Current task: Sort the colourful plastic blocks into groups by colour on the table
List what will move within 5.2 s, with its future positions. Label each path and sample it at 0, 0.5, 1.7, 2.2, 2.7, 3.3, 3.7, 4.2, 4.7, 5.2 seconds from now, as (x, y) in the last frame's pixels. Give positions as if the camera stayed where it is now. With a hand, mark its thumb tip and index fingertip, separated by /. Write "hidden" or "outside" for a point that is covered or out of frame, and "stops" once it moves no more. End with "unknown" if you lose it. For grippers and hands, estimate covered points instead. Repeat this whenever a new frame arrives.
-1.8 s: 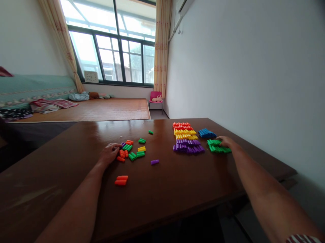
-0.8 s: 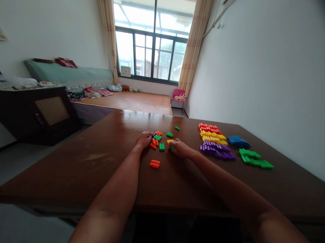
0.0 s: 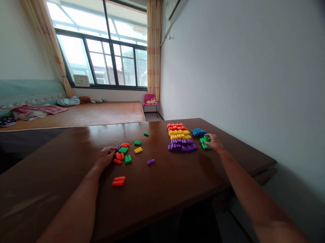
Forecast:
green plastic block: (128, 159) (128, 159) (184, 142) (216, 143) hidden hidden hidden hidden hidden hidden
green plastic block: (138, 143) (138, 143) (138, 143) (138, 143) (138, 143) (146, 145) (167, 143) hidden hidden hidden
green plastic block: (123, 150) (123, 150) (123, 150) (123, 150) (123, 150) (123, 150) (123, 150) (123, 150) (123, 150) (131, 153)
right hand: (199, 138)/(199, 135) (207, 144)/(206, 140) (186, 146)/(183, 140) (218, 145)/(212, 140) (150, 148)/(145, 147) (147, 147)/(142, 146) (169, 146)/(165, 140) unknown

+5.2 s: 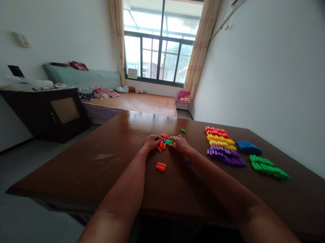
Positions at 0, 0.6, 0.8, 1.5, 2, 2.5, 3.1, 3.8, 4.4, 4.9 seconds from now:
green plastic block: (170, 142) (235, 148) (294, 163) hidden hidden hidden hidden hidden hidden hidden
purple plastic block: (165, 140) (165, 140) (165, 140) (165, 140) (165, 140) (168, 140) (275, 159) (229, 150) hidden hidden
single purple peg block: (187, 160) (187, 160) (187, 160) (187, 160) (187, 160) (187, 160) (187, 160) (187, 160) (212, 155) (216, 150)
right hand: (170, 145)/(169, 140) (236, 152)/(232, 144) (278, 158)/(279, 154) (269, 161)/(257, 153) (191, 145)/(186, 143) (171, 143)/(165, 139) (268, 164)/(263, 155) (222, 155)/(218, 149) (214, 159)/(210, 155) (216, 152)/(211, 146)

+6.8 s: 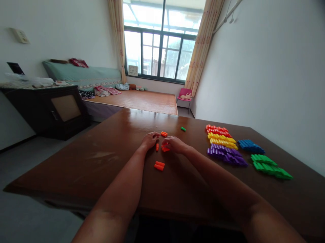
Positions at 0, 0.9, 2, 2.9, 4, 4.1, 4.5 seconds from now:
orange plastic block: (165, 148) (185, 150) (221, 129) hidden hidden hidden hidden
single green peg block: (183, 129) (183, 129) (183, 129) hidden hidden hidden (308, 190)
right hand: (166, 146)/(162, 146) (185, 147)/(185, 146) (218, 126)/(222, 127) (186, 151)/(182, 151) (288, 170)/(283, 168) (309, 179)/(301, 178) (314, 189)/(302, 184)

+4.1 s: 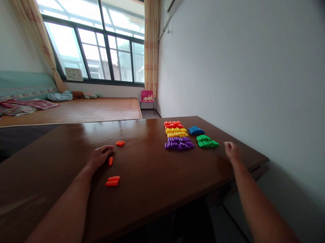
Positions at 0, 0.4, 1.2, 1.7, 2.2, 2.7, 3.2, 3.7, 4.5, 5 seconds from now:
single green peg block: hidden (227, 151) (210, 142) hidden hidden hidden hidden hidden hidden hidden
orange two-peg block: (113, 181) (113, 181) (113, 181) (113, 181) (138, 149) (169, 122) hidden hidden hidden hidden
orange two-peg block: (120, 143) (120, 143) (120, 143) (120, 143) (120, 143) (120, 143) (120, 143) (143, 134) hidden hidden
single orange peg block: (111, 161) (111, 161) (111, 161) (111, 161) (111, 161) (111, 161) (111, 161) (111, 161) (149, 131) (170, 117)
left hand: (112, 150)/(114, 148) (112, 150)/(113, 148) (113, 150)/(114, 149) (110, 151)/(115, 149) (110, 152)/(115, 150) (109, 151)/(113, 150) (109, 152)/(114, 150) (115, 152)/(116, 150) (149, 134)/(150, 131) (175, 116)/(174, 115)
right hand: (225, 144)/(223, 144) (229, 149)/(225, 148) (209, 141)/(212, 141) (152, 162)/(150, 158) (137, 150)/(137, 147) (167, 124)/(169, 122) (130, 139)/(128, 137) (145, 135)/(141, 132) (163, 147)/(165, 150) (165, 158)/(167, 158)

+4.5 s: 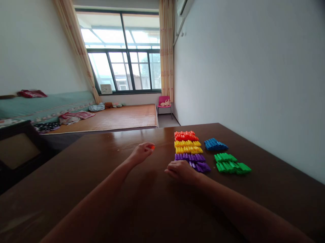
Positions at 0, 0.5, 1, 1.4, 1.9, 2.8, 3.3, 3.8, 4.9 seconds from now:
single orange peg block: (152, 147) (181, 128) hidden hidden hidden hidden hidden hidden hidden
bunch of purple blocks: (192, 162) (192, 162) (192, 162) (192, 162) (193, 164) (138, 169) (125, 171) (127, 167) (123, 164)
bunch of green blocks: (231, 164) (231, 164) (231, 164) (231, 164) (215, 163) (149, 167) (136, 170) (134, 169) (118, 193)
bunch of yellow blocks: (188, 147) (188, 147) (188, 147) (188, 147) (188, 147) (188, 147) (188, 147) (188, 147) (147, 166)
left hand: (153, 151)/(154, 147) (186, 127)/(185, 125) (170, 138)/(171, 140) (164, 162)/(164, 159) (189, 179)/(187, 154) (137, 179)/(139, 165) (127, 161)/(127, 152) (126, 159)/(130, 155) (126, 158)/(130, 154)
right hand: (167, 170)/(171, 172) (169, 186)/(173, 184) (170, 186)/(174, 182) (189, 152)/(188, 152) (214, 156)/(215, 152) (141, 156)/(146, 151) (147, 150)/(144, 147) (137, 158)/(135, 156) (149, 155)/(149, 152)

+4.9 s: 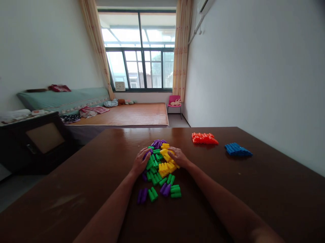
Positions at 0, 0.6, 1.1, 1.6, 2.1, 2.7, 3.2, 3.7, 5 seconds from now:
bunch of green blocks: (155, 169) (155, 169) (155, 169) (155, 169) (155, 169) (155, 169) (155, 169) (155, 169) (133, 207)
bunch of yellow blocks: (167, 163) (162, 174) stops
bunch of orange blocks: (205, 138) (205, 138) (192, 142) (164, 157) (151, 161) (150, 159) (151, 159) (151, 159) (146, 163)
bunch of blue blocks: (238, 150) (238, 150) (238, 150) (238, 150) (238, 150) (238, 150) (218, 152) (201, 153) (168, 153)
left hand: (149, 153)/(151, 150) (148, 153)/(150, 151) (149, 153)/(151, 151) (148, 152)/(150, 150) (135, 149)/(138, 147) (134, 148)/(138, 148) (136, 148)/(140, 149) (137, 147)/(141, 148) (150, 218)/(153, 181)
right hand: (170, 152)/(169, 149) (200, 128)/(201, 126) (187, 137)/(189, 139) (157, 144)/(156, 145) (167, 131)/(167, 130) (159, 149)/(158, 143) unknown

